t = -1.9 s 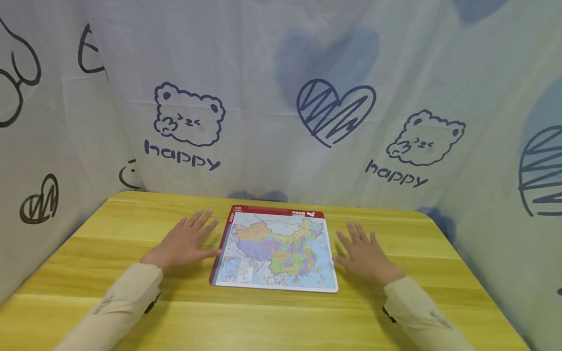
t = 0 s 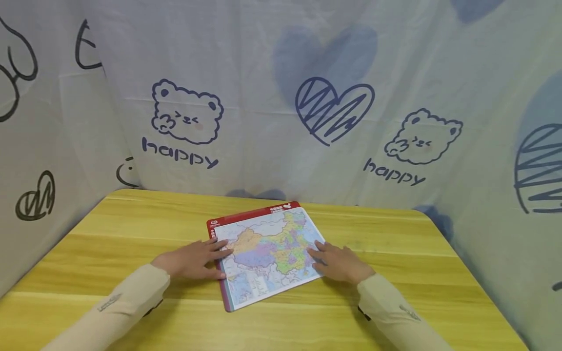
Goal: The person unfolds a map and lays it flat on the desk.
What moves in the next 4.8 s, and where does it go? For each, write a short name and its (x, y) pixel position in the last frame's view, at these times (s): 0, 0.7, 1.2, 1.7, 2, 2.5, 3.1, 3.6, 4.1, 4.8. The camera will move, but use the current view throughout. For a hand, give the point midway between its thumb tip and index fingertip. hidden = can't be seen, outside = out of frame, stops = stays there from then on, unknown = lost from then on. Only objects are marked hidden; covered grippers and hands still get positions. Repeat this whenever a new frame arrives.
left hand: (231, 259) (226, 283) (229, 282) (237, 259) (239, 238) (233, 241) (224, 260) (223, 266) stops
right hand: (308, 254) (307, 245) (307, 246) (298, 272) (298, 273) (299, 263) (297, 245) (294, 240) (283, 254) (267, 274)

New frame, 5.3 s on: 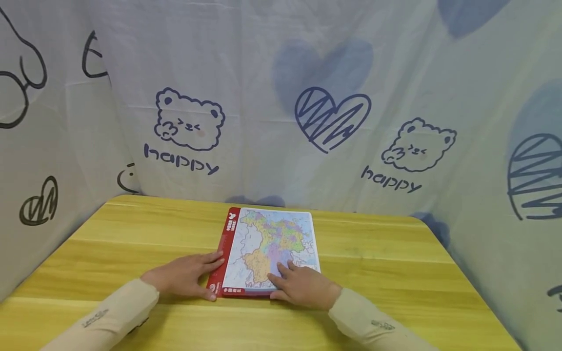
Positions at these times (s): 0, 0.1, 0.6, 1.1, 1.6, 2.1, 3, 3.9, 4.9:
foldable map with red border: (268, 252) (268, 250) (270, 248) (278, 244) (285, 240) (295, 239) (306, 230) (310, 231) (298, 246)
right hand: (269, 279) (271, 278) (278, 271) (291, 255) (310, 233) (334, 226) (377, 215) (403, 227) (396, 262)

